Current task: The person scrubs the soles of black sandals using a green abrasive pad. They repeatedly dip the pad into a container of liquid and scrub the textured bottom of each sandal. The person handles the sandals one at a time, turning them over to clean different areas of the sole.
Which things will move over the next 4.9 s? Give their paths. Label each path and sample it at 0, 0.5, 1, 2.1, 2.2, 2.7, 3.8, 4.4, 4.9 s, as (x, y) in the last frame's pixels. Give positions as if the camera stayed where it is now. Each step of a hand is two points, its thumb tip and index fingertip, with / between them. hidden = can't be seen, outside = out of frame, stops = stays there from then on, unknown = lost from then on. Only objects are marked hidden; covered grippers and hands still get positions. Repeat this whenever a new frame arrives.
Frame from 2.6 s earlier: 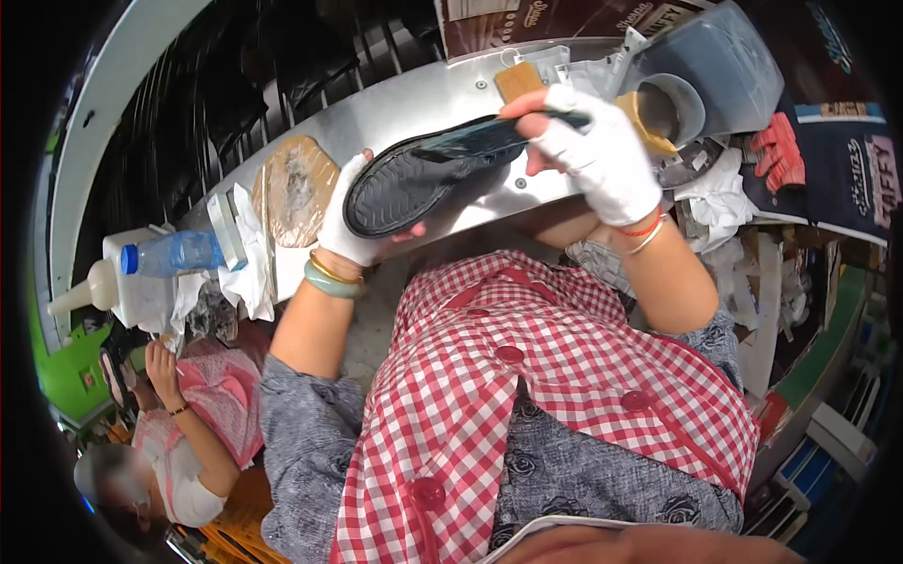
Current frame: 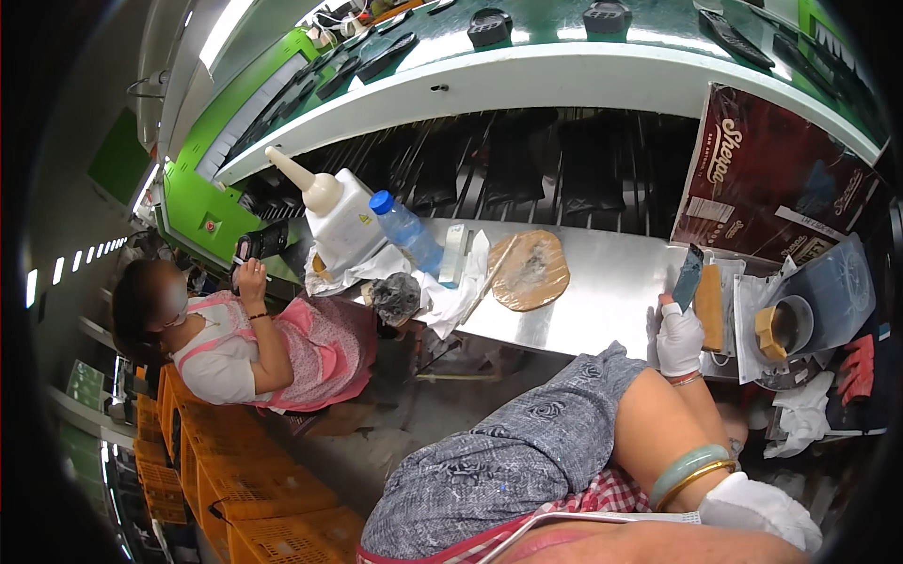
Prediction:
green textured scrubbing pad: (687, 278) (686, 277) (685, 280) (686, 283) (687, 281) (687, 280) (780, 308) (669, 290) (661, 283)
black sandal sole: (607, 17) (607, 17) (607, 17) (607, 17) (607, 17) (637, 12) (623, 312) (641, 303) (642, 302)
right hand: (664, 304)/(661, 304) (663, 304)/(663, 301) (665, 319)/(663, 299) (662, 310)/(663, 310) (663, 306)/(665, 305) (660, 312)/(663, 302) (779, 350)/(785, 328) (673, 332)/(680, 312) (653, 320)/(646, 293)

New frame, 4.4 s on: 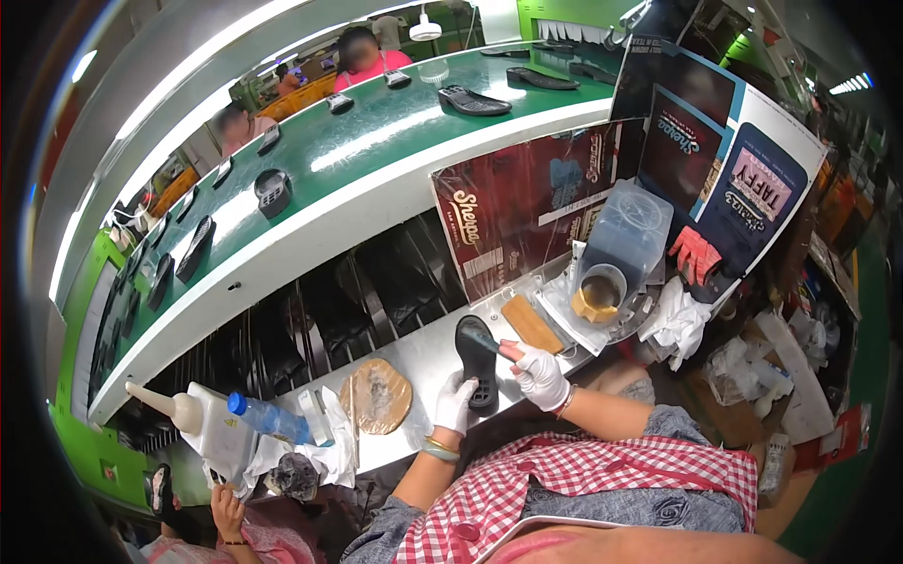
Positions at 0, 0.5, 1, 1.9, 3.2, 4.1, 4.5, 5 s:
right hand: (511, 368)/(505, 351) (493, 369)/(471, 357) (497, 369)/(474, 353) stops

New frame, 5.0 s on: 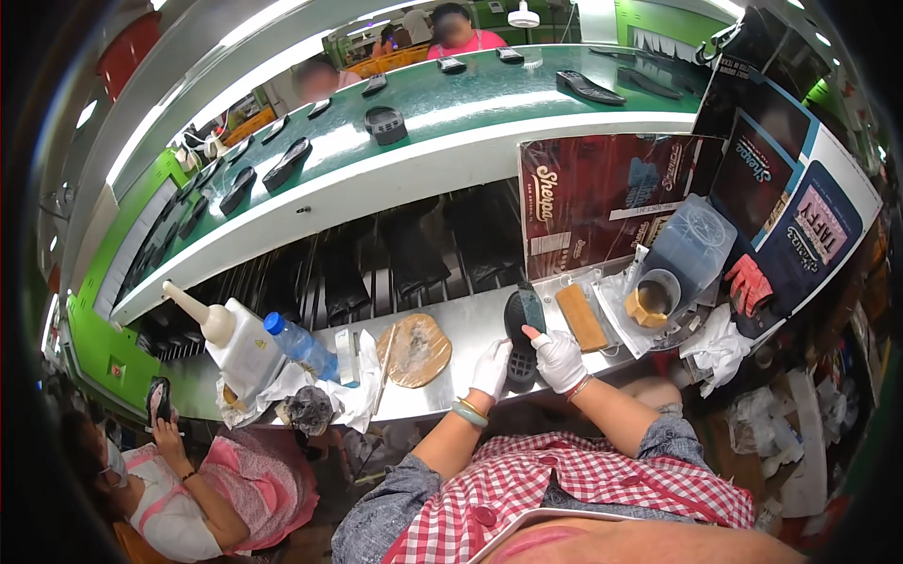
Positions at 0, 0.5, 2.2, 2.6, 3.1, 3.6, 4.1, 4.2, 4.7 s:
green textured scrubbing pad: (532, 310) (580, 310) (621, 323) (580, 336) (563, 357) (556, 370) (542, 375) (539, 376) (530, 380)
black sandal sole: (521, 340) (511, 358) (538, 341) (543, 343) (533, 333) (546, 341) (536, 392) (539, 394) (545, 404)
left hand: (506, 344)/(514, 342) (490, 354)/(518, 352) (499, 338)/(537, 339) (497, 339)/(542, 339) (490, 333)/(531, 328) (497, 333)/(542, 335) (518, 334)/(555, 352) (526, 340)/(559, 359) (528, 337)/(553, 372)
right hand: (542, 346)/(527, 328) (606, 338)/(600, 317) (655, 302)/(644, 305) (598, 318)/(589, 322) (578, 345)/(574, 345) (570, 357)/(566, 357) (547, 352)/(542, 359) (540, 353)/(536, 363) (533, 360)/(529, 368)

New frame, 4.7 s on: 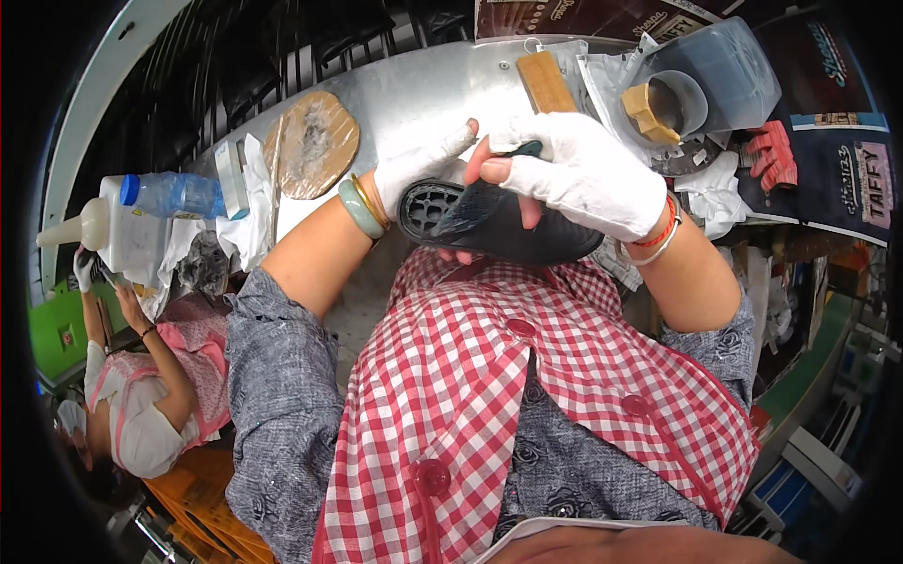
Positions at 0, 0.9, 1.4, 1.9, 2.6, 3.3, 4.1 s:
green textured scrubbing pad: (477, 202) (696, 117) (690, 126) (604, 133) (628, 101) (574, 151) (435, 171)
black sandal sole: (497, 223) (461, 131) (502, 103) (553, 88) (560, 100) (539, 106) (425, 173)
left hand: (476, 118)/(510, 171) (391, 139)/(439, 137) (437, 122)/(482, 118) (478, 114)/(542, 111) (496, 148)/(536, 127) (472, 132)/(526, 131) (400, 134)/(445, 151)
right hand: (485, 168)/(476, 178) (719, 110)/(710, 107) (730, 122)/(711, 119) (652, 121)/(626, 118) (671, 100)/(651, 91) (614, 138)/(594, 137) (452, 139)/(443, 149)

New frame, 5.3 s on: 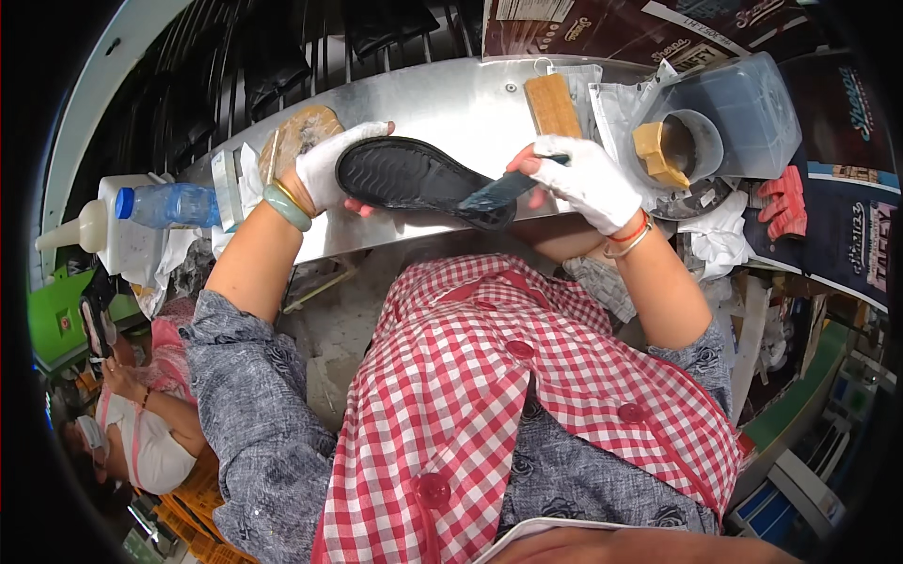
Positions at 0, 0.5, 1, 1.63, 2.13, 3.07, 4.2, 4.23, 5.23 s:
green textured scrubbing pad: (499, 190) (432, 194) (569, 134) (672, 157) (616, 179) (623, 184) (614, 178) (616, 178) (627, 181)
black sandal sole: (426, 179) (417, 199) (443, 183) hidden hidden hidden hidden hidden hidden
left hand: (384, 122)/(400, 167) (405, 141)/(429, 183) (388, 179)/(449, 167) unknown
right hand: (522, 161)/(513, 167) (484, 237)/(456, 225) (638, 166)/(615, 131) (719, 197)/(706, 177) (674, 198)/(655, 182) (675, 202)/(660, 185) (670, 198)/(655, 181) (670, 198)/(653, 180) (677, 199)/(660, 183)

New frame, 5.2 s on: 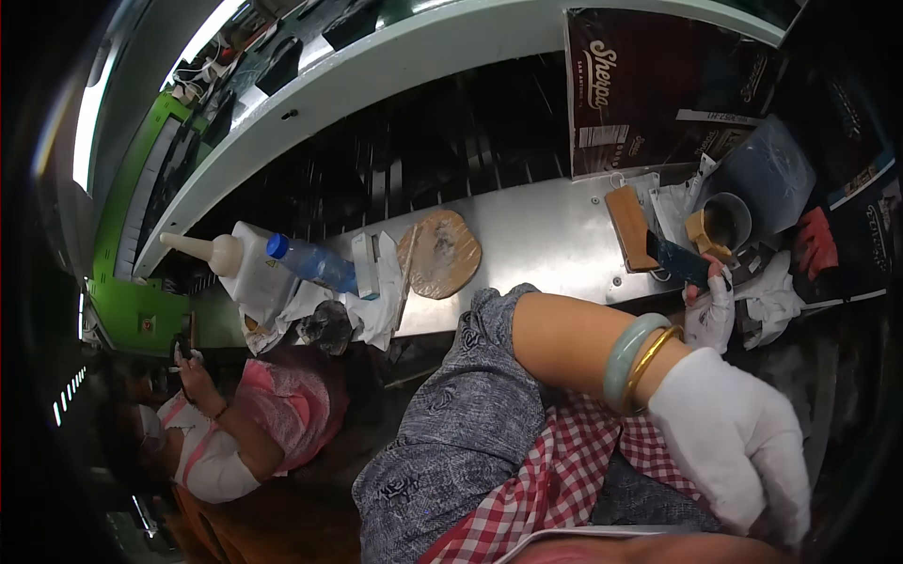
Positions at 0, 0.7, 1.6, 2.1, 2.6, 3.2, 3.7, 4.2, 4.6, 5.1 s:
green textured scrubbing pad: (680, 261) (689, 252) (712, 240) (739, 215) (731, 227) (729, 234) (638, 259) (620, 278) (613, 298) (606, 310)
black sandal sole: hidden outside (556, 212) (541, 256) (578, 249) (579, 255) (587, 262) (581, 245) (588, 244) (599, 272)
left hand: (742, 537)/(780, 540) outside (567, 297)/(552, 244) (519, 253)/(551, 256) (559, 256)/(581, 247) (548, 251)/(582, 244) (529, 254)/(591, 253) (526, 243)/(574, 230) (528, 240)/(584, 228) (543, 239)/(606, 254)
right hand: (720, 266)/(706, 257) (723, 258)/(715, 252) (744, 247)/(735, 240) (762, 212)/(755, 209) (748, 215)/(742, 215) (760, 230)/(748, 230) (663, 238)/(651, 241) (642, 258)/(632, 263) (632, 279)/(623, 281) (621, 289)/(611, 294)

